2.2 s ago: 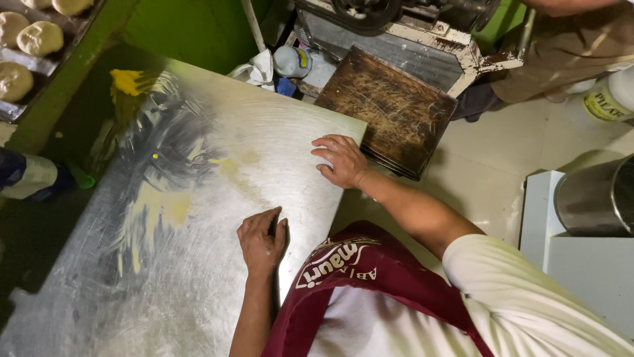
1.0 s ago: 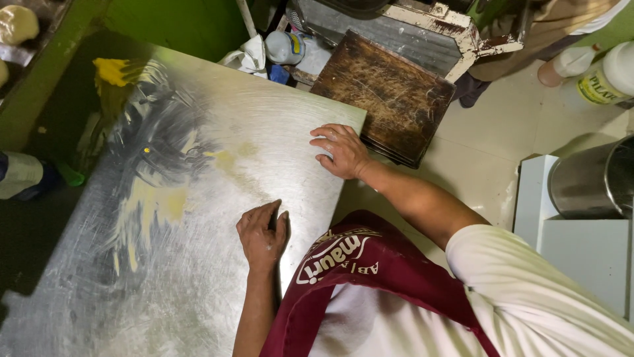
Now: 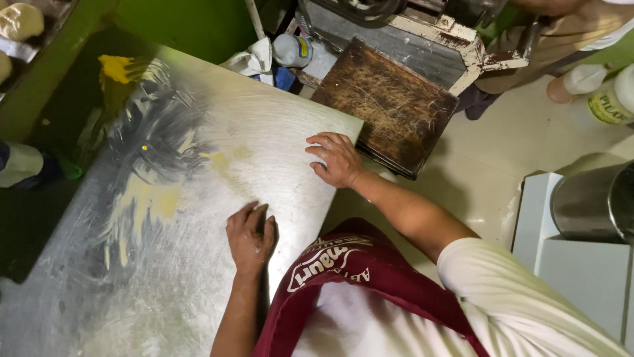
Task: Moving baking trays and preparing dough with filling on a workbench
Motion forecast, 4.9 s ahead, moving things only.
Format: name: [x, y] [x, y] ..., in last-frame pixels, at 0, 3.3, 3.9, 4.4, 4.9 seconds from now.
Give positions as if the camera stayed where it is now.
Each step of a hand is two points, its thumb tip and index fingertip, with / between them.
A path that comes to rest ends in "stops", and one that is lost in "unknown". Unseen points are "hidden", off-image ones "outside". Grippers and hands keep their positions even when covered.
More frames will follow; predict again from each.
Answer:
left hand: [272, 216]/[265, 206] [290, 324]/[261, 291] [289, 320]/[261, 291] outside outside

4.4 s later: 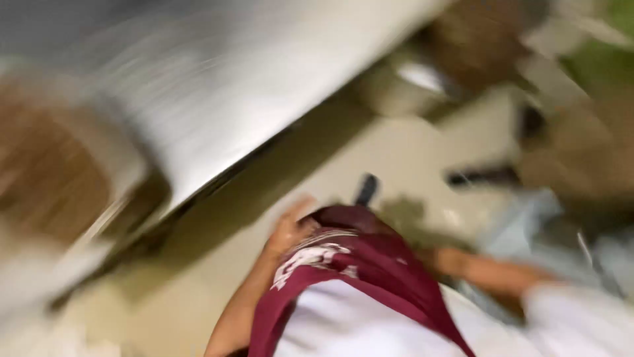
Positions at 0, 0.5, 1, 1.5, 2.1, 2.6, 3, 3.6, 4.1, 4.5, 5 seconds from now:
large slab of pale dough: hidden hidden hidden [222, 70] [222, 70] [222, 70] [269, 57] [282, 57] [289, 57] [278, 46] [278, 46]
left hand: [308, 226]/[309, 204] [222, 274]/[216, 269] [195, 274]/[193, 272] [166, 252]/[168, 247] [65, 256]/[92, 230] [85, 239]/[103, 231] [95, 226]/[105, 230] [94, 222]/[101, 229] [98, 224]/[104, 230] stops
right hand: [441, 328]/[442, 325] [327, 226]/[333, 223] [273, 195]/[282, 201] [269, 217]/[277, 214] [214, 199]/[219, 191] [251, 88]/[277, 70] [351, 62]/[346, 56] [360, 58]/[360, 59] [370, 57]/[368, 54] [365, 75]/[361, 83] [290, 92]/[306, 63]

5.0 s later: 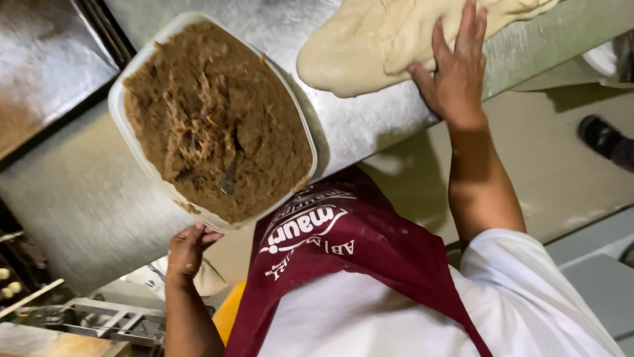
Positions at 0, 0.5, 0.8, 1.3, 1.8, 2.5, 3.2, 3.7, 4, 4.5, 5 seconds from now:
large slab of pale dough: [411, 38] [428, 20] [402, 32] [409, 27] [352, 58] stops
left hand: [203, 223]/[211, 230] [204, 221]/[213, 226] [206, 221]/[213, 226] [205, 220]/[213, 226] [206, 221]/[213, 226] [209, 240]/[221, 232] [212, 287]/[216, 280] [128, 280]/[139, 271] [129, 280]/[128, 257] [148, 307]/[168, 285] [144, 302]/[147, 279]
right hand: [410, 67]/[436, 23] [346, 57]/[345, 34] [380, 40]/[381, 33] [371, 38]/[375, 35] [429, 44]/[419, 46] [389, 119]/[386, 128] [290, 221]/[285, 207] [262, 264]/[265, 255] [232, 270]/[238, 262] [266, 235]/[263, 226] [292, 162]/[282, 126]

